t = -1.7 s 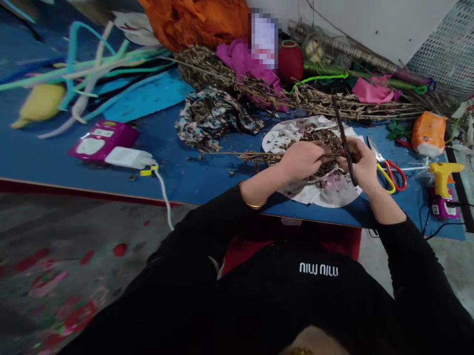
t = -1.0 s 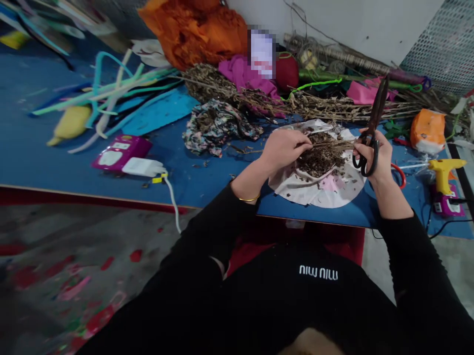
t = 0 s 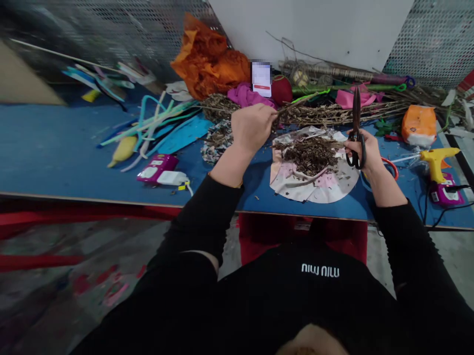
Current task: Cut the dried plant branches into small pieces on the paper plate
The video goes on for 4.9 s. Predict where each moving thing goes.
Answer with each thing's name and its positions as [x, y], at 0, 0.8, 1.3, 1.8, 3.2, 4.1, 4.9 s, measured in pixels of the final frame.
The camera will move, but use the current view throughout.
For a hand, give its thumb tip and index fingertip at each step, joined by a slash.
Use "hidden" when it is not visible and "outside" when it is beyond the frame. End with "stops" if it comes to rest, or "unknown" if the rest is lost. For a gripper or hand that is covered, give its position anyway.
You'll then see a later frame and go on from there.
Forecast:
large black scissors: [356, 131] [356, 131] [345, 136] [330, 147] [334, 156] [329, 159] [330, 161]
left hand: [276, 116]/[279, 117] [307, 147]/[309, 149] [298, 136]/[301, 146] [316, 124]/[325, 139] [302, 145]/[304, 152] [309, 153]/[310, 160] [307, 155]/[308, 162]
right hand: [342, 144]/[348, 134] [342, 144]/[348, 134] [331, 151]/[337, 138] [318, 161]/[324, 149] [328, 167]/[329, 151] [323, 169]/[325, 156] [334, 169]/[326, 160]

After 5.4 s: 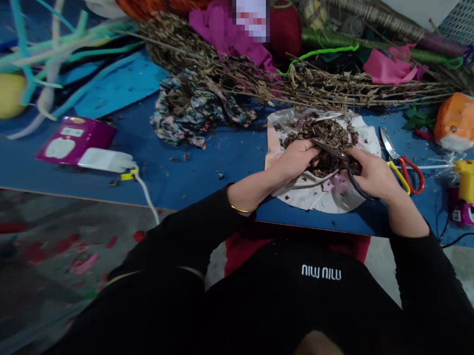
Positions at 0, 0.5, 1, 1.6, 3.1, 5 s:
left hand: [322, 148]/[319, 160] [321, 151]/[321, 160] [319, 144]/[320, 152] [321, 150]/[315, 158] [321, 151]/[312, 159] [315, 137]/[306, 144]

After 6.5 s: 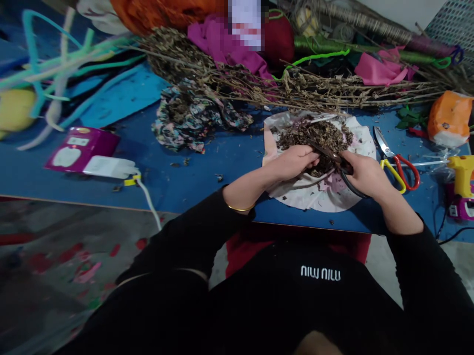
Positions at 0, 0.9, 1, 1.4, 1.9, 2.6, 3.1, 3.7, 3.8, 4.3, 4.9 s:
left hand: [319, 154]/[313, 166] [317, 157]/[312, 160] [317, 154]/[312, 158] [315, 148]/[313, 158] [317, 152]/[315, 162] [310, 139]/[309, 150] [310, 141]/[308, 148] [315, 148]/[310, 158] [316, 147]/[313, 158] [319, 152]/[316, 162] [319, 153]/[317, 163]

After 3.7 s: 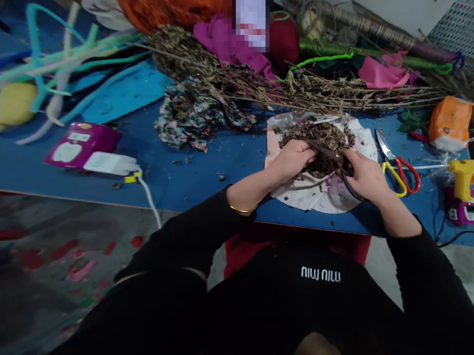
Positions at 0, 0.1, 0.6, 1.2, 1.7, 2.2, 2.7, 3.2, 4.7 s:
left hand: [318, 149]/[312, 160] [318, 149]/[315, 159] [321, 153]/[318, 163] [321, 154]/[319, 164] [313, 142]/[314, 150] [314, 140]/[315, 133] [319, 149]/[317, 148] [317, 150]/[317, 158] [318, 152]/[314, 162]

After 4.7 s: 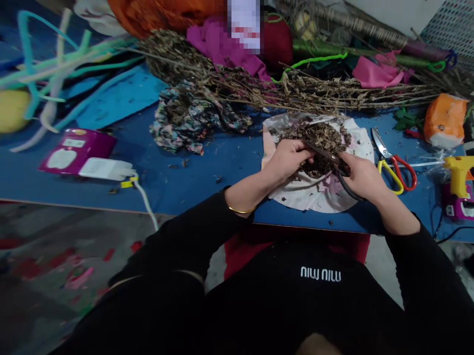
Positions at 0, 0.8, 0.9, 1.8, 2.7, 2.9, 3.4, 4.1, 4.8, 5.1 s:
large black scissors: [335, 162] [341, 156] [339, 154] [336, 159] [337, 158] [334, 159] [334, 160] [348, 149] [339, 154] [341, 152]
left hand: [314, 152]/[310, 162] [309, 144]/[312, 139] [308, 142]/[311, 134] [312, 148]/[313, 150] [309, 143]/[314, 142] [312, 151]/[318, 147] [311, 152]/[315, 154] [310, 133]/[322, 146] [310, 150]/[309, 146] [305, 141]/[304, 146]
right hand: [338, 172]/[336, 163] [341, 167]/[339, 151] [341, 168]/[338, 152] [338, 171]/[336, 160] [337, 170]/[337, 153] [335, 171]/[335, 154] [336, 172]/[334, 157] [338, 159]/[343, 145] [338, 165]/[341, 147] [336, 167]/[340, 146]

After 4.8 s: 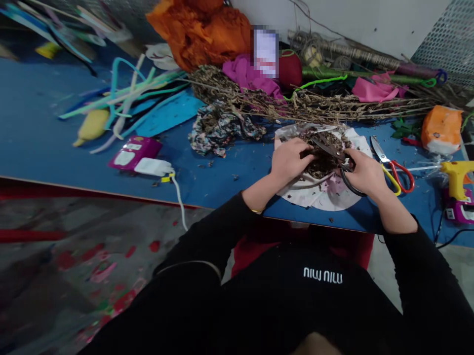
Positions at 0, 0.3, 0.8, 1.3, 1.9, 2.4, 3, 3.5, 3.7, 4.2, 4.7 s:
large black scissors: [339, 159] [341, 156] [333, 163] [332, 162] [330, 164] [332, 165] [334, 164] [338, 162] [339, 160] [331, 167] [332, 174]
dried plant branch: hidden hidden hidden hidden hidden hidden hidden hidden hidden [295, 120] [305, 125]
left hand: [313, 154]/[312, 152] [308, 147]/[308, 151] [316, 158]/[316, 160] [311, 150]/[311, 151] [315, 159]/[315, 155] [314, 159]/[313, 159] [315, 156]/[316, 156] [289, 160]/[280, 160] [271, 159]/[269, 161] [281, 128]/[284, 122] [278, 116]/[284, 122]
right hand: [338, 167]/[341, 153] [336, 169]/[340, 152] [335, 174]/[334, 166] [326, 173]/[334, 157] [325, 175]/[332, 159] [335, 176]/[333, 167] [330, 170]/[334, 161] [338, 169]/[343, 151] [338, 168]/[343, 148] [338, 175]/[337, 151] [341, 180]/[335, 155]

